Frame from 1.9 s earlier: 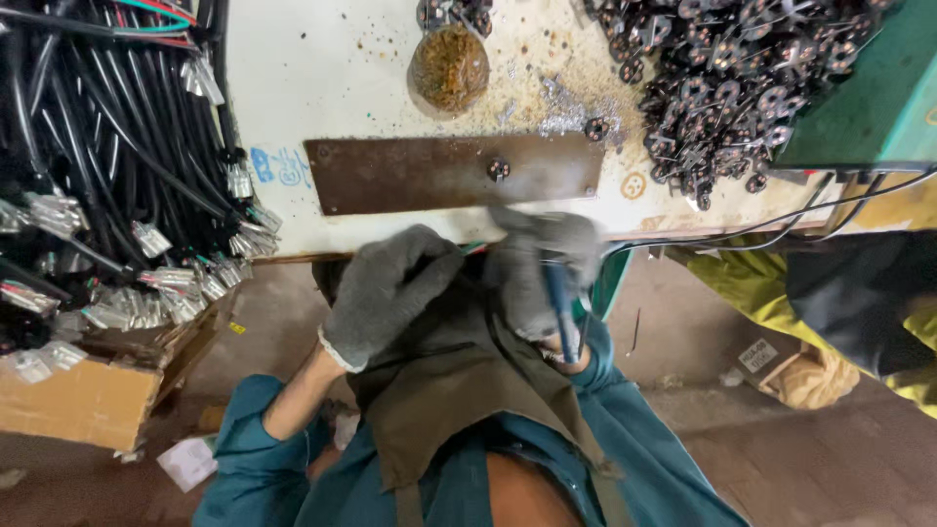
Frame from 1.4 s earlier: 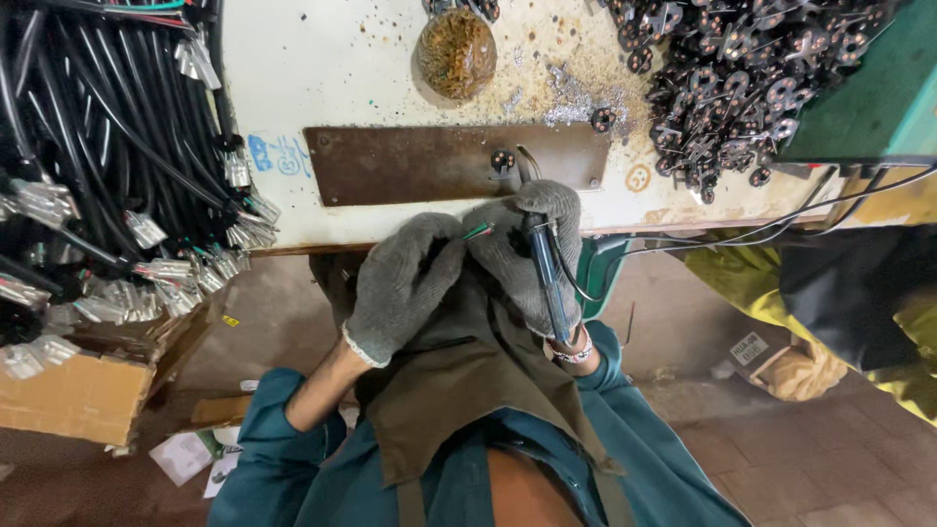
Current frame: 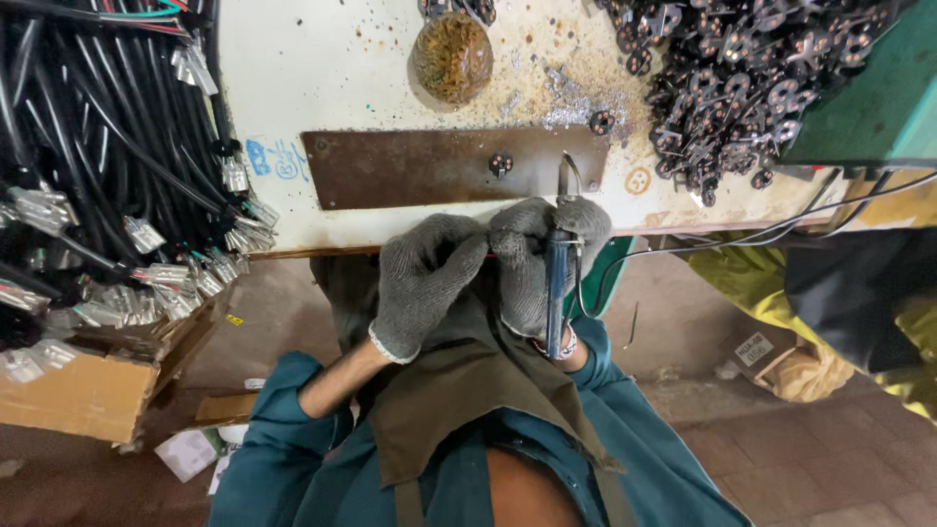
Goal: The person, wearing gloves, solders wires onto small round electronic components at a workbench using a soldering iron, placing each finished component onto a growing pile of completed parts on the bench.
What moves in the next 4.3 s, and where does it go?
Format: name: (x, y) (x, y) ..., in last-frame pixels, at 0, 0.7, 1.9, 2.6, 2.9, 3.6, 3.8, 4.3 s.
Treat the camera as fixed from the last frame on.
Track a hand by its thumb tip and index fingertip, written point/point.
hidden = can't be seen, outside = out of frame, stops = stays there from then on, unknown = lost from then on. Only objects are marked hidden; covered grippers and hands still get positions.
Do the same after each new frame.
blue-handled soldering iron: (559, 255) (534, 229) (532, 256) (535, 250) (533, 251) (523, 253) (522, 256) (588, 233)
black cable with red and green wires: (439, 255) (381, 154) (393, 227) stops
small round black component: (501, 165) (500, 178) (473, 174) stops
left hand: (478, 246)/(478, 242) (434, 95)/(420, 89) (464, 191)/(453, 185) (468, 193)/(464, 181) (469, 192)/(463, 179) (469, 198)/(463, 180) (471, 198)/(461, 182) (464, 193)/(470, 178)
right hand: (505, 230)/(557, 219) (481, 199)/(523, 193) (512, 227)/(514, 212) (509, 229)/(513, 218) (507, 231)/(512, 223) (499, 229)/(503, 223) (493, 237)/(499, 223) (555, 204)/(565, 191)

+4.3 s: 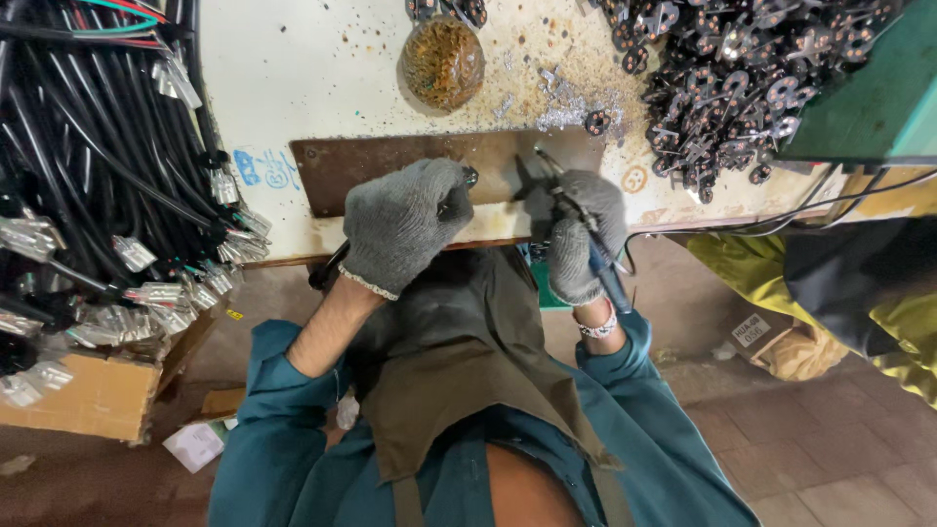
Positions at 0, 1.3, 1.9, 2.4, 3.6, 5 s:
blue-handled soldering iron: (586, 228) (535, 209) (531, 239) (540, 237) (565, 235) (526, 234)
black cable with red and green wires: (388, 225) (390, 228) (395, 228) (410, 236) (370, 205) (420, 239)
small round black component: (468, 176) hidden (450, 183) (455, 164) (387, 116) (468, 193)
left hand: (459, 194)/(465, 179) (472, 218)/(464, 196) (430, 197)/(432, 197) (455, 225)/(456, 210) (428, 181)/(421, 178) (462, 233)/(459, 217)
right hand: (551, 199)/(562, 186) (483, 194)/(526, 162) (474, 237)/(509, 206) (478, 234)/(517, 203) (507, 202)/(522, 205) (481, 223)/(499, 202)

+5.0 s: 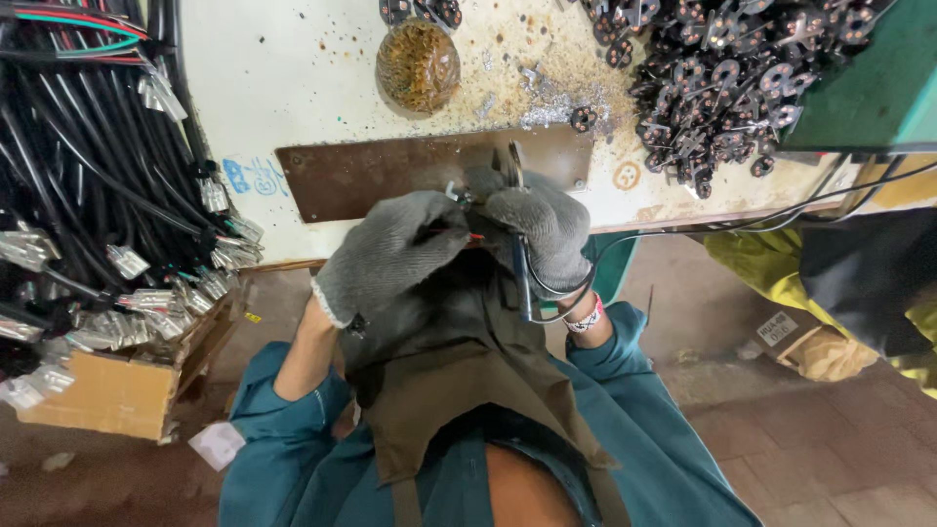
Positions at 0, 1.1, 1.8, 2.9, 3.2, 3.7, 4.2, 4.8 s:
blue-handled soldering iron: (520, 234) (523, 221) (543, 247) (530, 254) (537, 256) (530, 258) (526, 259) (570, 223)
black cable with red and green wires: (413, 242) (398, 226) (398, 228) (406, 229) stops
left hand: (454, 235)/(451, 218) (458, 196)/(452, 181) (457, 193)/(454, 179) (465, 204)/(462, 185) (467, 201)/(462, 188) (468, 201)/(461, 189) (467, 209)/(460, 194) (464, 191)/(463, 182)
right hand: (475, 223)/(491, 202) (470, 209)/(505, 184) (491, 227)/(506, 210) (506, 229)/(512, 224) (508, 234)/(511, 223) (503, 226)/(510, 224) (495, 246)/(504, 231) (529, 208)/(537, 192)

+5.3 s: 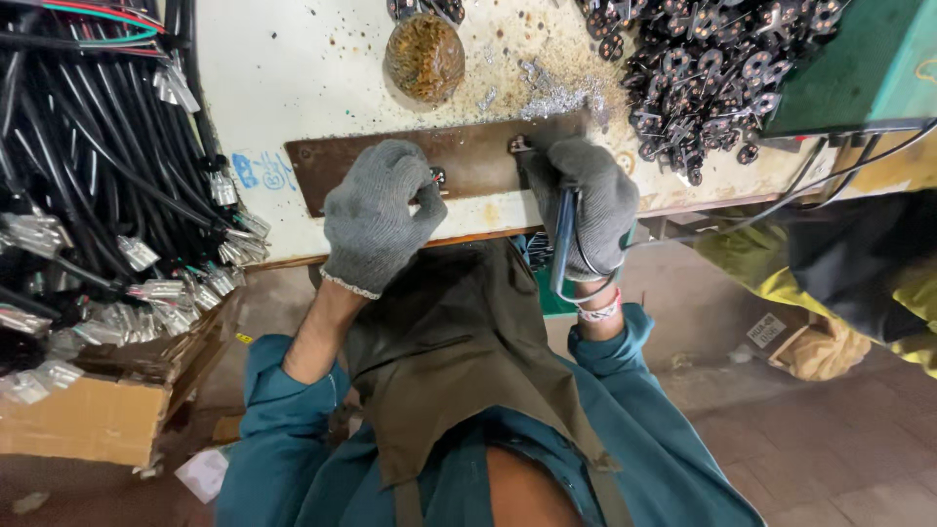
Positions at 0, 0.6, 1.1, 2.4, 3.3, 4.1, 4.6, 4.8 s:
blue-handled soldering iron: (567, 202) (521, 215) (619, 259) (510, 202) (545, 192) (539, 198) (569, 240) (534, 237)
black cable with red and green wires: (381, 222) (379, 226) (380, 223) (398, 226) outside hidden hidden hidden
black cable with red and green wires: hidden hidden hidden hidden hidden (62, 344) (395, 249) (395, 244)
small round black component: (438, 179) (439, 182) (441, 181) (471, 189) hidden hidden hidden hidden
small round black component: (520, 146) (505, 149) (494, 152) stops
left hand: (428, 187)/(425, 180) (428, 188)/(423, 189) (432, 186)/(432, 184) (428, 228)/(406, 192) (78, 179)/(16, 154) (119, 278)/(119, 273) (433, 236)/(429, 235) (427, 232)/(425, 227)
right hand: (525, 155)/(563, 154) (511, 194)/(505, 171) (574, 226)/(595, 206) (475, 190)/(502, 170) (506, 173)/(538, 155) (499, 179)/(524, 159) (508, 206)/(516, 209) (480, 212)/(492, 204)

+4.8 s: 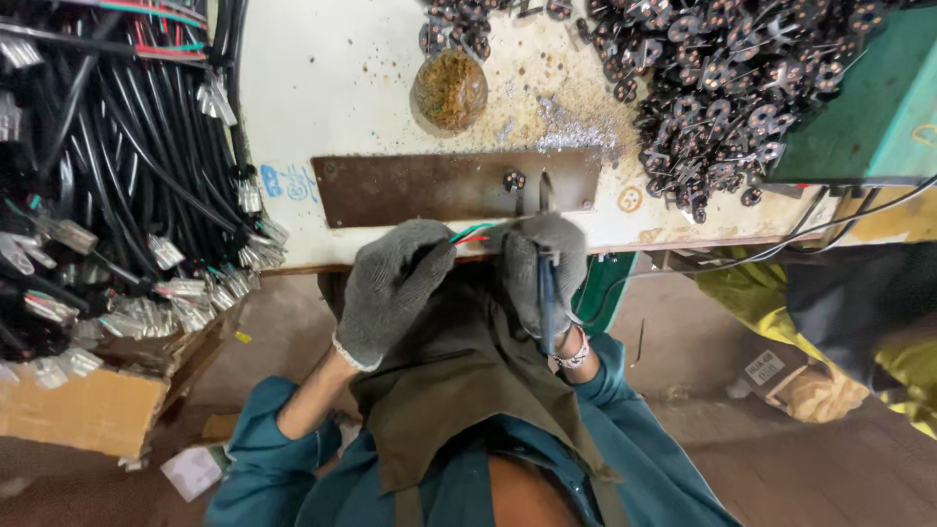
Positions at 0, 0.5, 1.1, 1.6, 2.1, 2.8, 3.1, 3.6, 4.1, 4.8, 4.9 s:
blue-handled soldering iron: (546, 263) (544, 258) (561, 261) (551, 271) (558, 268) (551, 236) (544, 235) (544, 235) (524, 246) (538, 275) (538, 274)
black cable with red and green wires: (413, 261) (425, 271) (426, 275) (427, 280) (427, 273) (352, 175) (371, 228) (351, 204) (390, 245) (385, 257) (385, 257)
small round black component: (514, 180) (514, 180) (514, 180) (514, 180) (514, 180) (509, 191) (508, 190) (498, 196) (478, 205) stops
left hand: (444, 252)/(442, 246) (458, 259)/(452, 244) (459, 265)/(460, 268) (465, 262)/(458, 264) (472, 258)/(467, 254) (439, 116)/(420, 113) (447, 206)/(435, 199) (413, 146)/(404, 146) (444, 214)/(435, 209) (468, 227)/(463, 209) (468, 228)/(463, 210)
right hand: (496, 236)/(508, 229) (483, 253)/(521, 222) (492, 254)/(546, 216) (491, 261)/(532, 232) (493, 266)/(497, 254) (494, 214)/(530, 198) (517, 212)/(540, 195) (499, 213)/(519, 198) (470, 219)/(511, 210) (510, 260)/(523, 244) (510, 259)/(521, 244)

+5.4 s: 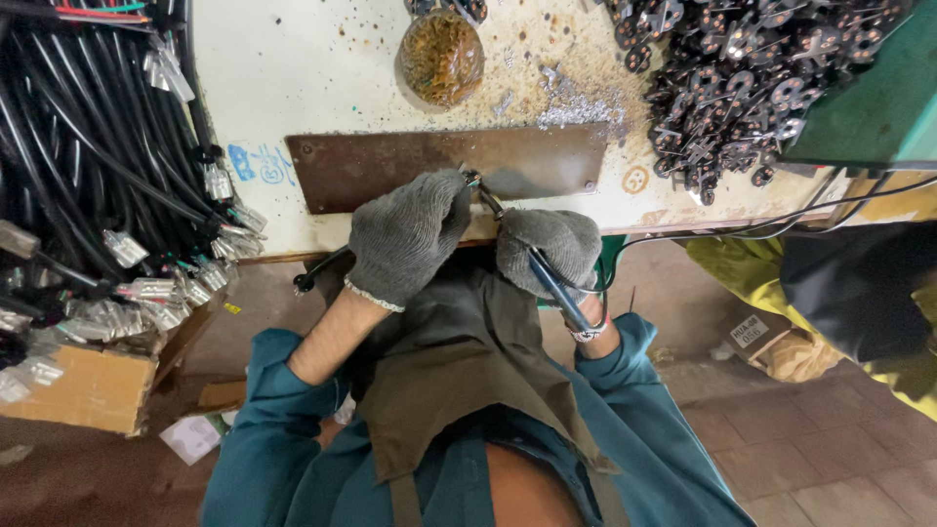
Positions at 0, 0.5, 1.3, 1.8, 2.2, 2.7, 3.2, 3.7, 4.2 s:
blue-handled soldering iron: (531, 256) (530, 255) (526, 252) (532, 247) (557, 233) (585, 244) (559, 216) (506, 215) (522, 234)
black cable with red and green wires: (375, 237) (377, 234) (378, 232) (378, 233) (376, 232) (366, 230) (368, 232) (366, 235) (399, 238)
small round black component: (471, 179) (472, 176) (473, 177) (472, 175) (471, 176) (466, 187) (468, 192) stops
left hand: (466, 202)/(458, 183) (471, 197)/(460, 185) (471, 206)/(463, 182) (466, 196)/(460, 183) (469, 195)/(467, 178) (456, 201)/(451, 199) (463, 213)/(456, 201) (473, 221)/(455, 199) (445, 210)/(444, 211)
right hand: (500, 242)/(510, 226) (506, 230)/(512, 224) (501, 239)/(506, 222) (500, 232)/(509, 217) (528, 210)/(533, 208) (555, 220)/(551, 207) (538, 234)/(548, 177) (479, 193)/(491, 157) (468, 235)/(491, 193)

